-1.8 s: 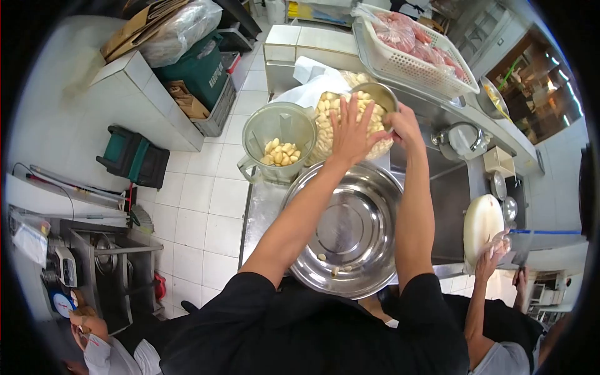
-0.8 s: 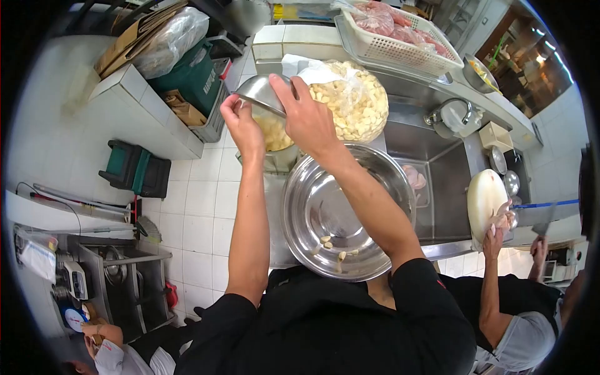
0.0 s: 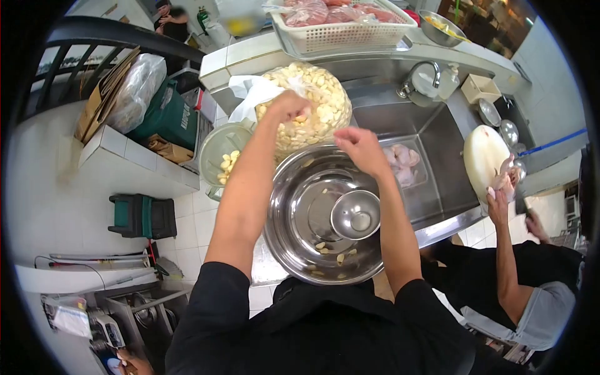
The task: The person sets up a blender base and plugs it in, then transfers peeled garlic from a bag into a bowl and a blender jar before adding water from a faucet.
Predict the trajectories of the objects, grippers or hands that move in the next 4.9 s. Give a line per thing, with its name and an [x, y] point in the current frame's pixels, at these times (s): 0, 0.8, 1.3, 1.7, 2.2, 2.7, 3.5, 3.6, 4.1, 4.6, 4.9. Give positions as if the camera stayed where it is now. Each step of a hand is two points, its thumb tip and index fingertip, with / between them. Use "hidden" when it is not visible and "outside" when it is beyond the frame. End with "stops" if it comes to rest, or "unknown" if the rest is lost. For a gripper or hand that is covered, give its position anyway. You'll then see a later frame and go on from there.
plastic bag of peeled garlic: [307, 108] [303, 111] [307, 117] [305, 114] [300, 115] [303, 117] [301, 116] [299, 116] [304, 114] [295, 107] [296, 111]
left hand: [309, 100]/[303, 107] [286, 59]/[285, 43] [319, 81]/[320, 78] [322, 76]/[320, 78] [315, 78]/[316, 80] [317, 72]/[314, 73] [312, 86]/[308, 90] [306, 78]/[301, 81] [310, 67]/[305, 72] [241, 39]/[241, 40] [227, 64]/[228, 63]
right hand: [339, 143]/[338, 136] [330, 73]/[329, 72] [321, 85]/[319, 82] [330, 93]/[323, 97] [316, 85]/[325, 88] [319, 78]/[323, 83] [327, 80]/[328, 82] [326, 80]/[326, 81] [329, 95]/[327, 98] [342, 111]/[345, 114] [346, 119]/[346, 121]

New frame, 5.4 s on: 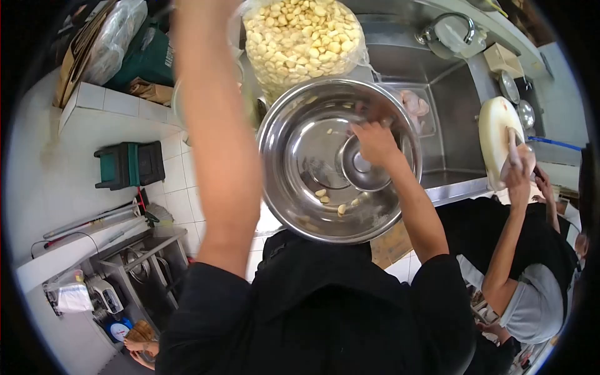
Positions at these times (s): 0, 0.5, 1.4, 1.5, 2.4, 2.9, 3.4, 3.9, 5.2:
small steel bowl: [366, 164] [384, 149] [342, 196] [341, 195] [350, 92] [206, 26] [306, 9] [319, 13] outside
left hand: outside [333, 182]/[343, 175] [320, 219]/[327, 207] [321, 225]/[324, 213] [327, 221]/[327, 214] [197, 99]/[196, 91] [341, 61]/[316, 31] [346, 37]/[314, 17] [167, 106]/[168, 91]
right hand: [364, 144]/[359, 132] [402, 143]/[387, 124] [364, 186]/[344, 169] [363, 185]/[344, 169] [395, 100]/[384, 53] [252, 21]/[208, 15] [322, 17]/outside [342, 9]/outside outside

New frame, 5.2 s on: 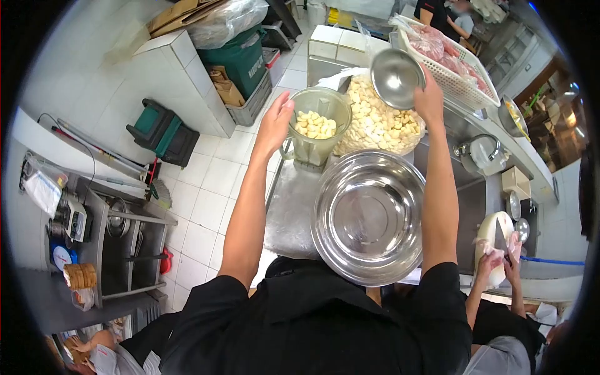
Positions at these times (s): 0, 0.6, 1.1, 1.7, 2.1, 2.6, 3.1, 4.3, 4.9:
small steel bowl: [397, 78] [401, 106] stops
translucent blender jar: [317, 124] [317, 124] [310, 138] [280, 106] [376, 142] [476, 160] [468, 218] [469, 187] [456, 188]
large steel basin: [373, 217] [373, 217] [370, 216] [343, 211] stops
left hand: [293, 102]/[291, 93] [281, 167]/[285, 166] [291, 171]/[290, 176] [208, 109]/[221, 115] [307, 126]/[313, 107] [453, 159]/[445, 175] [466, 208]/[464, 216] [467, 190]/[465, 196] [465, 216]/[462, 209]
right hand: [420, 86]/[420, 61] [298, 180]/[305, 169] [421, 200]/[432, 193] [406, 233]/[405, 234] [461, 162]/[466, 160] [435, 202]/[433, 197] [430, 247]/[427, 244] [474, 190]/[465, 192] [456, 196]/[453, 202]

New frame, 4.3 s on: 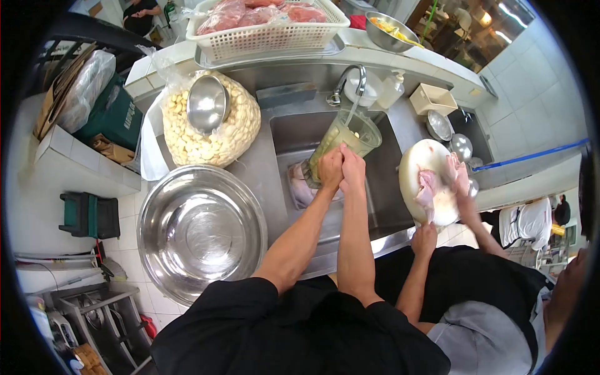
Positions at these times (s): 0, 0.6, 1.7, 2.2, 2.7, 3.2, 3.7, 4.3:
left hand: [339, 148]/[343, 154] [330, 190]/[329, 180] [233, 246]/[235, 238] [227, 247]/[228, 237] [227, 245]/[229, 236] [224, 246]/[226, 238] [223, 243]/[225, 236] [222, 236]/[224, 229]
right hand: [351, 142]/[338, 151] [338, 156]/[337, 164] [360, 155]/[356, 154] [357, 156]/[354, 160] [361, 160]/[360, 159] [419, 194]/[420, 194] [418, 194]/[419, 194] [362, 159]/[357, 158]

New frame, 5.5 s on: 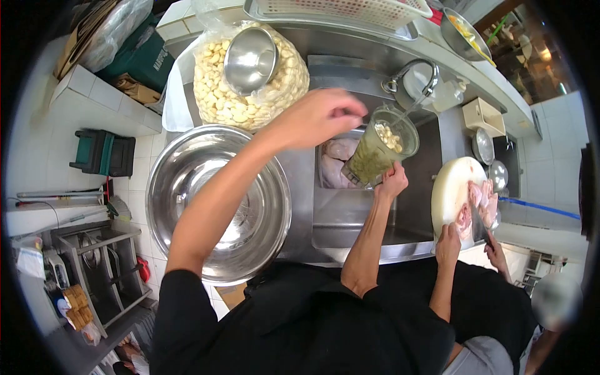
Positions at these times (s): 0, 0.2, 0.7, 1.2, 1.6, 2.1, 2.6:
translucent blender jar: [382, 146] [383, 145] [396, 142] [405, 164] [323, 262] [104, 289] [52, 270]
chrome faucet handle: [389, 85] [389, 83] [391, 86] [396, 99] hidden hidden hidden
left hand: [356, 122]/[360, 114] [393, 90]/[385, 87] [410, 84]/[404, 86] [378, 65]/[379, 64] [141, 304]/[145, 290] [206, 333]/[207, 329] [191, 324]/[193, 322]
right hand: [397, 161]/[393, 172] [400, 164]/[395, 175] [405, 168]/[403, 181] [428, 203]/[422, 217] [425, 316]/[401, 328] [109, 310]/[134, 319] [45, 260]/[54, 265]

